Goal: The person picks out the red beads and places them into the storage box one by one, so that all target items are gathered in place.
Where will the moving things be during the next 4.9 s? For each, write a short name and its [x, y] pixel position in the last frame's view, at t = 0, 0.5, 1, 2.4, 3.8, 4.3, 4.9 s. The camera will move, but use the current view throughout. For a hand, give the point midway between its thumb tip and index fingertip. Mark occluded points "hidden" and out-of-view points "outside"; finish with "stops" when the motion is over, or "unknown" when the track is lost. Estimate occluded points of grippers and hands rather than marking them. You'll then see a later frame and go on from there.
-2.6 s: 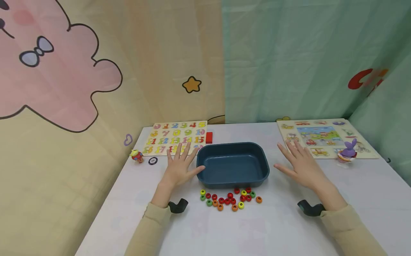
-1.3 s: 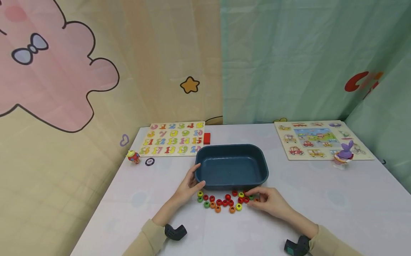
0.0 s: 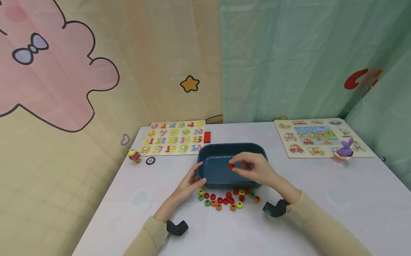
red bead: [231, 166] [209, 150] [210, 160] stops
red bead: [242, 198] [242, 198] [242, 198] [242, 198] [242, 196] [223, 156] [214, 158]
right hand: [232, 169] [207, 149] [207, 161] [243, 192] [240, 198] [221, 158] [212, 158]

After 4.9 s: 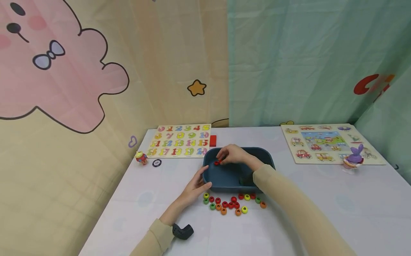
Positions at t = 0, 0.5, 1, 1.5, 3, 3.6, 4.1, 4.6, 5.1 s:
red bead: [253, 196] [253, 196] [253, 196] [253, 196] [228, 162] stops
right hand: [217, 161] [218, 163] [220, 155] [250, 193] [226, 163] [223, 160] [223, 162] [230, 157] [242, 199]

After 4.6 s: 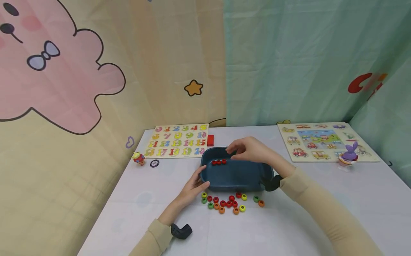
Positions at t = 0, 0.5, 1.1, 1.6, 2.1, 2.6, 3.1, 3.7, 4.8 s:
red bead: [238, 195] [238, 195] [239, 198] [233, 193] [222, 154] [228, 160] stops
red bead: [235, 204] [235, 204] [235, 204] [235, 204] [235, 204] [235, 204] [235, 204] [235, 204] [234, 178]
right hand: [228, 156] [239, 198] [237, 201] [230, 195] [220, 154] [226, 160] [226, 154] [232, 195] [232, 182]

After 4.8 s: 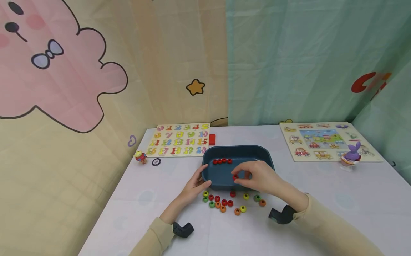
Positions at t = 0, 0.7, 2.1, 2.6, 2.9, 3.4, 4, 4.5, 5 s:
red bead: [236, 177] [232, 155] [233, 161] stops
red bead: [233, 194] [233, 194] [233, 194] [233, 194] [233, 194] [234, 199] [233, 193] [217, 157] [214, 159]
right hand: [233, 181] [230, 155] [234, 162] [231, 200] [231, 199] [232, 200] [231, 196] [215, 157] [211, 161]

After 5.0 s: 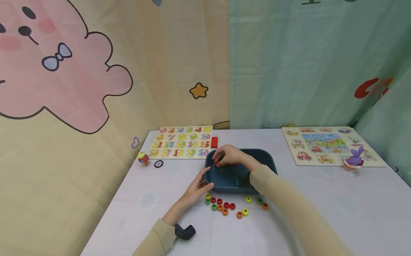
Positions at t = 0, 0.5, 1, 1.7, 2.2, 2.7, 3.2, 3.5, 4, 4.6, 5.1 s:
red bead: [232, 206] [232, 206] [232, 206] [232, 206] [232, 205] [224, 188] [216, 150] [219, 158] [221, 169] stops
right hand: [213, 163] [213, 168] [221, 163] [229, 207] [228, 206] [221, 191] [214, 151] [215, 158] [218, 168] [218, 161] [226, 192]

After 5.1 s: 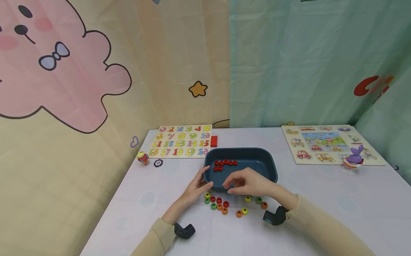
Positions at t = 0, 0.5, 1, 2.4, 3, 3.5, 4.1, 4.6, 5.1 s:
red bead: [226, 204] [226, 204] [226, 204] [222, 157] [225, 167] stops
right hand: [225, 191] [224, 207] [224, 205] [221, 157] [223, 166] [223, 168] [220, 165] [217, 197] [215, 201]

